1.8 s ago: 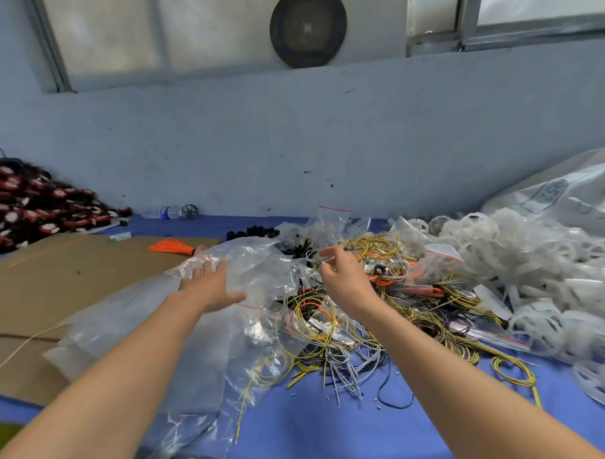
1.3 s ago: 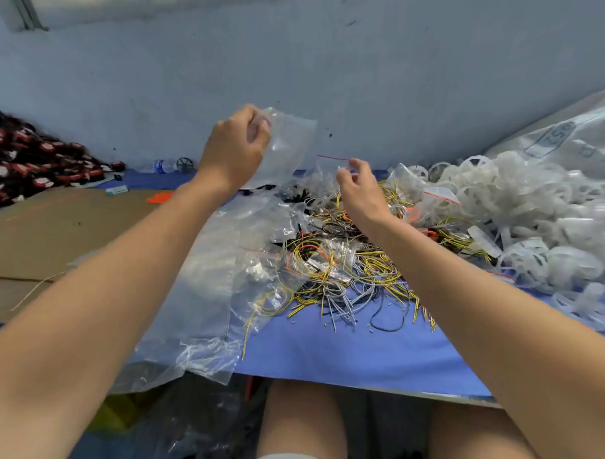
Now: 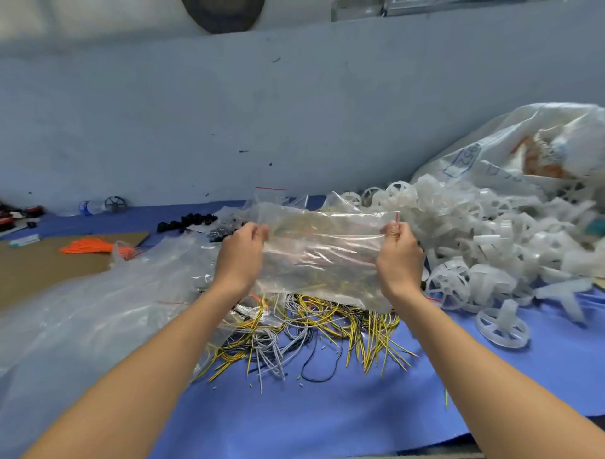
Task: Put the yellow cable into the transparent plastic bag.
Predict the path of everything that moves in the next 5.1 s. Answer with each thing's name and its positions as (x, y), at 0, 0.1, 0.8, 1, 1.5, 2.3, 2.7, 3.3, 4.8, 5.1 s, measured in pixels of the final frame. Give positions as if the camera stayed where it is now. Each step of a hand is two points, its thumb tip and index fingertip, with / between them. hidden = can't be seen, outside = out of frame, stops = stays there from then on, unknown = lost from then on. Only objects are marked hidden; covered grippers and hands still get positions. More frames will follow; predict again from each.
transparent zip bag: (323, 257) (332, 247) (370, 260) (350, 265) (431, 320) stops
coiled yellow cable: hidden hidden hidden hidden (299, 230) (303, 225) (303, 235) (300, 229) (283, 243) (286, 258)
left hand: (264, 225)/(266, 240) (278, 198)/(276, 213) (312, 184)/(310, 201) (282, 178)/(292, 190) (301, 263)/(308, 267) (284, 227)/(284, 225) (292, 255)/(292, 253) (286, 262)/(294, 248) (279, 263)/(284, 261) (283, 273)/(287, 280)
right hand: (397, 222)/(384, 233) (404, 232)/(401, 235) (385, 178)/(383, 190) (378, 194)/(377, 209) (459, 278)/(508, 261) (334, 271)/(327, 263) (333, 271)/(325, 261) (313, 262)/(314, 248) (303, 269)/(294, 262) (316, 289)/(324, 270)

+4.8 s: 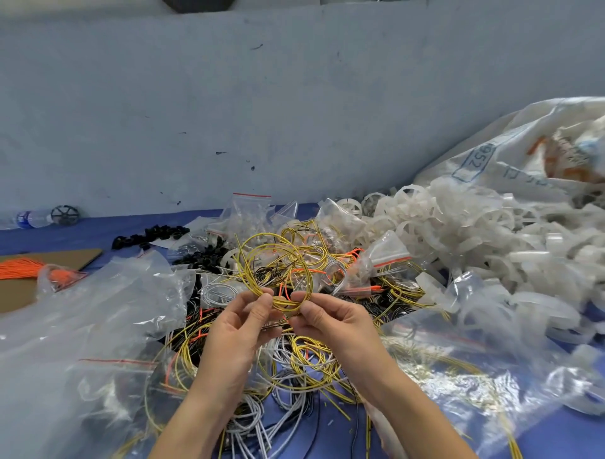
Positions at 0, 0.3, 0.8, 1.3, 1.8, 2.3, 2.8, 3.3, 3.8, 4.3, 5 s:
transparent zip bag: (463, 374) (463, 374) (450, 357) (447, 350) (438, 350) (452, 347) (424, 324) (448, 349) (454, 356) (449, 332) (439, 324)
coiled yellow cable: (274, 272) (278, 295) (325, 387) (345, 416) (349, 421) (373, 397) (375, 370) (431, 360) hidden hidden (476, 359)
left hand: (267, 299)/(274, 295) (273, 316)/(278, 323) (312, 379)/(311, 395) (333, 408)/(330, 429) (327, 398)/(323, 422) (344, 389)/(347, 408) (359, 344)/(367, 349) (399, 332)/(402, 334) (393, 376)/(388, 390) (411, 339)/(430, 322) (393, 384)/(408, 360)
right hand: (302, 308)/(289, 298) (321, 336)/(329, 304) (391, 406)/(405, 430) (383, 373)/(383, 383) (355, 377)/(371, 385) (400, 345)/(402, 356) (373, 357)/(374, 361) (360, 361)/(360, 364) (404, 346)/(402, 350) (415, 347)/(409, 350) (408, 347)/(401, 354)

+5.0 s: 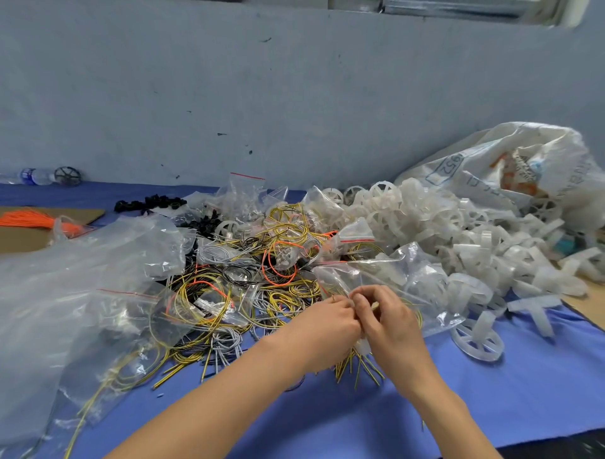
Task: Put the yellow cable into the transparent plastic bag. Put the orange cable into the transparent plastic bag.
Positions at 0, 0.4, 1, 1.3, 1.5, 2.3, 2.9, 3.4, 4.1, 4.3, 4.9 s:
transparent zip bag: (389, 293) (380, 300) (361, 295) (361, 290) (357, 295) (398, 279) (395, 281) (387, 279) (374, 287) (377, 290) (379, 278)
coiled yellow cable: (402, 308) (402, 313) (367, 305) (359, 307) (354, 309) (381, 293) (383, 295) (375, 291) (374, 308) (378, 310) (384, 315)
coiled orange cable: (326, 237) (326, 237) (326, 237) (326, 237) (326, 237) (326, 237) (333, 241) (338, 236) (304, 277) (315, 291) (338, 264)
left hand: (343, 326)/(358, 312) (352, 307)/(348, 297) (320, 316)/(343, 313) (312, 298)/(329, 287) (302, 287)/(310, 296) (329, 232)/(327, 236) (327, 241)/(332, 239) (334, 248)/(330, 253) (299, 273)/(300, 285) (311, 288)/(313, 299) (345, 267)/(350, 273)
right hand: (356, 297)/(349, 301) (344, 303)/(337, 302) (337, 298)/(332, 301) (338, 291)/(333, 294) (320, 298)/(318, 301) (401, 297)/(396, 294) (403, 299)/(398, 294) (377, 289)/(370, 287) (330, 292)/(327, 298) (331, 295)/(328, 301) (329, 290)/(330, 292)

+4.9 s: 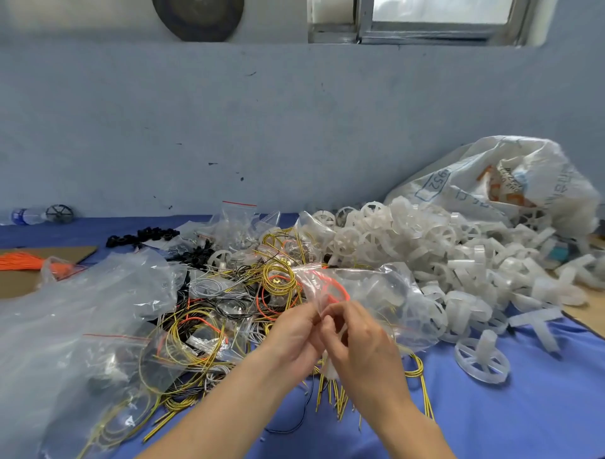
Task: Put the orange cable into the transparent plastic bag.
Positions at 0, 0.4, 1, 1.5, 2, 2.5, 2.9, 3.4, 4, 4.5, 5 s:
transparent zip bag: (373, 305) (369, 320) (342, 338) (337, 335) (346, 335) (345, 334) (348, 334) (355, 337) (359, 346) (355, 348) (349, 344)
coiled yellow cable: (382, 343) (386, 347) (351, 357) (344, 363) (354, 360) (367, 360) (372, 356) (368, 362) (372, 364) (366, 364) (357, 362)
coiled orange cable: (331, 292) (343, 315) (360, 348) (354, 356) (362, 353) (368, 350) (375, 347) (373, 354) (375, 372) (378, 374) (369, 373)
black cable: hidden (231, 311) (231, 311) (228, 311) (259, 347) (258, 356) (228, 413) (292, 345) (367, 342) (362, 344) (356, 347)
left hand: (338, 295)/(344, 301) (337, 316)/(347, 346) (229, 308)/(235, 309) (231, 307)/(227, 302) (259, 327)/(260, 337) (256, 343)/(251, 360) (261, 386)/(241, 399) (293, 336)/(298, 337) (305, 336)/(318, 328) (277, 364)/(297, 360) (224, 297)/(239, 283)
right hand: (323, 320)/(324, 322) (321, 322)/(319, 320) (307, 337)/(302, 338) (260, 360)/(275, 335) (301, 330)/(300, 333) (304, 328)/(302, 331) (314, 335)/(309, 338) (301, 347)/(298, 349) (296, 335)/(292, 333) (318, 330)/(313, 336) (306, 323)/(301, 330)

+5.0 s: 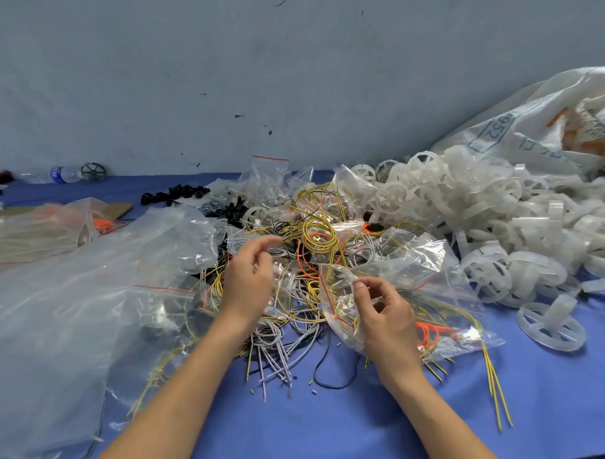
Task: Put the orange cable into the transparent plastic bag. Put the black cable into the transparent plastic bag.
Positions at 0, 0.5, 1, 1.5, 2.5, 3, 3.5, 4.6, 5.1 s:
transparent zip bag: (406, 305) (399, 301) (404, 298) (402, 303) (407, 302) (402, 300) (408, 296) (427, 301) (424, 300)
coiled yellow cable: (416, 324) (403, 317) (403, 311) (401, 315) (415, 318) (408, 320) hidden (431, 314) (430, 315)
coiled orange cable: (430, 335) (410, 329) (411, 325) (409, 327) (421, 330) (416, 328) (433, 333) stops
black cable: (421, 309) (409, 305) (402, 295) (402, 296) hidden hidden hidden (432, 302) (430, 302)
white plastic wheel: (486, 275) (486, 275) (486, 275) (486, 275) (486, 275) (486, 275) (486, 275) (486, 275) (502, 243)
stack of clear plastic bags: (95, 303) (91, 267) (181, 271) stops
left hand: (268, 253)/(283, 238) (186, 215)/(194, 212) (243, 215)/(241, 218) (241, 230)/(244, 226) (331, 269)/(330, 250) (350, 303)/(364, 295) (307, 288)/(312, 255) (313, 259)/(329, 245) (493, 267)/(498, 253)
right hand: (358, 282)/(352, 289) (333, 275)/(330, 281) (334, 275)/(332, 281) (335, 272)/(332, 279) (352, 272)/(349, 277) (329, 290)/(329, 284) (371, 263)/(365, 267) (370, 266)/(366, 273) unknown

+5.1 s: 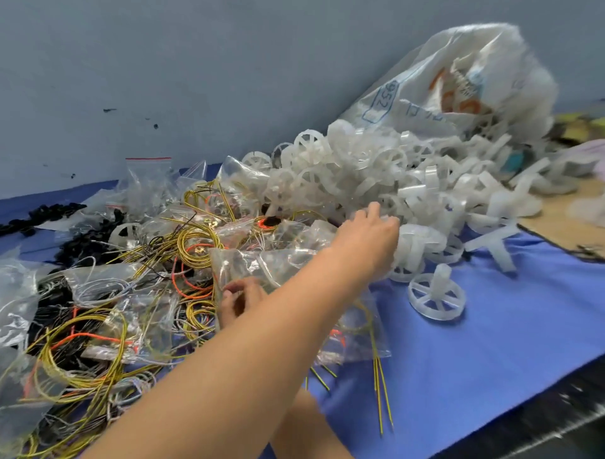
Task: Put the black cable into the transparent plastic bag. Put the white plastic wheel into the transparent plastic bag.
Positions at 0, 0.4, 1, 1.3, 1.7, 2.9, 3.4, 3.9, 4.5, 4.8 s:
transparent zip bag: (297, 305) (294, 304) (290, 304) (287, 308) (285, 308) (272, 314) (275, 311) (256, 346) (270, 335) (269, 339)
coiled yellow cable: (305, 321) (304, 322) (302, 323) (292, 330) (293, 327) (280, 335) hidden hidden (289, 352) (287, 352)
coiled orange cable: (309, 340) (308, 341) (306, 342) (302, 346) (302, 346) (292, 353) (305, 353) (332, 355) (317, 352) (316, 352)
black cable: (304, 306) (302, 307) (299, 308) (294, 313) (294, 312) hidden hidden hidden (282, 334) (280, 335)
white plastic wheel: (363, 226) (358, 183) (90, 308) (121, 315) (169, 297) hidden hidden (331, 279) (315, 293) (314, 297)
white plastic wheel: (437, 295) (437, 295) (437, 295) (437, 295) (437, 295) (437, 295) (437, 295) (437, 295) (431, 286) (407, 275)
left hand: (378, 246)/(382, 229) (343, 172)/(347, 186) (72, 290)/(96, 287) (89, 295)/(142, 297) (117, 281)/(185, 273) (214, 316)/(227, 319) unknown

